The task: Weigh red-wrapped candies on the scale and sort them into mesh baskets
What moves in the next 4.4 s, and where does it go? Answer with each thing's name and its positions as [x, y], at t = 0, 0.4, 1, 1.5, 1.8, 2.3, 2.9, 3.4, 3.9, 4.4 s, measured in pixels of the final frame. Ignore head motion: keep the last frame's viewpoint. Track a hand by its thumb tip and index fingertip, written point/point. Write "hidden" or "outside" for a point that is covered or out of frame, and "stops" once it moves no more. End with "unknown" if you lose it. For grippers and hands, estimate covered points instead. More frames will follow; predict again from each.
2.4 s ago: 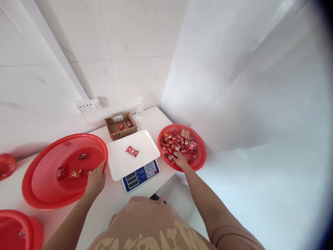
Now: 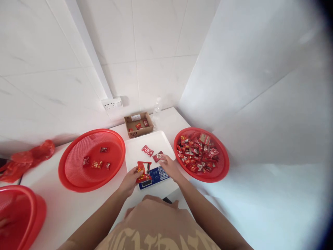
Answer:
large red and yellow candy packet: [143, 172] [144, 175] [138, 174] [138, 174] [138, 174] [134, 177] [136, 177] [134, 176] [139, 162] [141, 158]
small orange-red candy: hidden hidden hidden hidden [173, 156] [149, 159] stops
red candy with gold print: hidden hidden hidden [190, 163] [176, 160] [163, 162] [156, 146] stops
left hand: [145, 170]/[144, 167] [148, 169]/[148, 169] [141, 168]/[141, 167] [140, 168]/[141, 167] [140, 168]/[140, 168] [135, 172]/[135, 170] [136, 174]/[136, 171] [134, 174]/[134, 171] [142, 168]/[140, 157] [146, 167]/[144, 157]
right hand: [158, 162]/[159, 155] [179, 159]/[177, 156] unknown

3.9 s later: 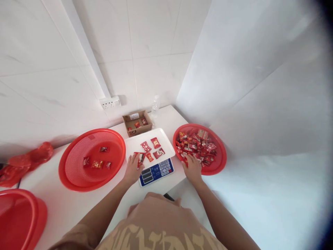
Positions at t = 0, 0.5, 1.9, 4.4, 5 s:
left hand: [143, 165]/[141, 155] [147, 164]/[144, 154] [150, 161]/[156, 156] unknown
right hand: [184, 161]/[184, 155] [184, 164]/[185, 159] [184, 165]/[185, 159] [188, 169]/[187, 163] [188, 169]/[188, 163]

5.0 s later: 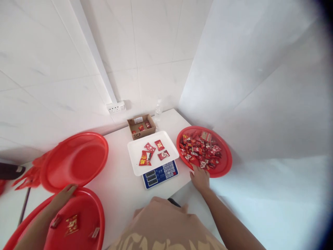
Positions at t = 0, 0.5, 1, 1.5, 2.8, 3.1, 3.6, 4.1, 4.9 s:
red mesh basket: [74, 162] [74, 162] [93, 151] stops
red candy with white dots: [149, 148] [149, 148] [149, 148] [149, 148] [154, 144] [148, 144] [138, 144] [128, 145] [109, 156]
large red and yellow candy packet: [145, 158] [145, 158] [145, 158] [145, 157] [101, 156] stops
dark red candy with white picture: [163, 155] [163, 155] [163, 155] [163, 155] [163, 155] [163, 155] [164, 153] [132, 144] [119, 151]

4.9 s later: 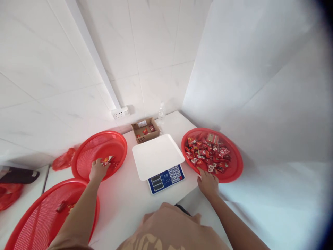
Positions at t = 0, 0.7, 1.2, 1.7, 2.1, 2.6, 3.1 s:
red candy with white dots: [114, 161] [99, 171] stops
dark red candy with white picture: [124, 156] [116, 162] stops
handful of red candies: hidden hidden hidden [201, 164] [208, 160] [173, 157] [165, 159]
left hand: [109, 162]/[102, 159] [137, 166]/[136, 161] [157, 172]/[157, 169] [159, 171]/[160, 169] [161, 173]/[162, 171] [160, 176]/[162, 174] [151, 179]/[153, 176]
right hand: [201, 176]/[199, 168] [198, 167]/[198, 164] unknown

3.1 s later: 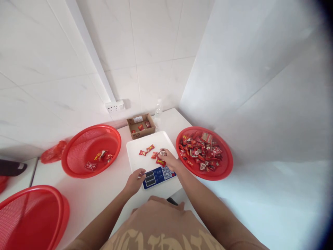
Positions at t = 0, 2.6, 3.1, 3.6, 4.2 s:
orange-red candy with white lettering: hidden hidden hidden [187, 160] [159, 162]
left hand: [144, 175]/[146, 172] [149, 181]/[151, 175] stops
right hand: [158, 155]/[161, 150] [183, 159]/[182, 160] [182, 158]/[181, 160] [186, 158]/[185, 157] [168, 158]/[165, 152]

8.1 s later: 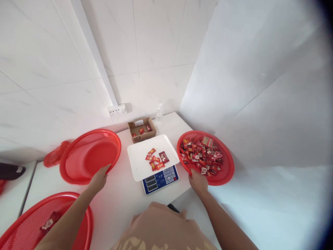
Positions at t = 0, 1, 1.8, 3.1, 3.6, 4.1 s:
handful of red candies: [156, 158] [156, 157] [161, 156] [121, 148] [104, 165] [104, 165]
orange-red candy with white lettering: [160, 165] [160, 165] [160, 165] [117, 151] hidden hidden
left hand: [105, 173]/[110, 164] [154, 163]/[158, 161] [138, 155]/[135, 148] [122, 149]/[120, 147] [114, 170]/[113, 166] [120, 168]/[117, 162]
right hand: [191, 174]/[190, 172] [191, 175]/[190, 171] [191, 174]/[190, 172] [191, 175]/[190, 171] [190, 175]/[190, 171] [199, 169]/[206, 161]

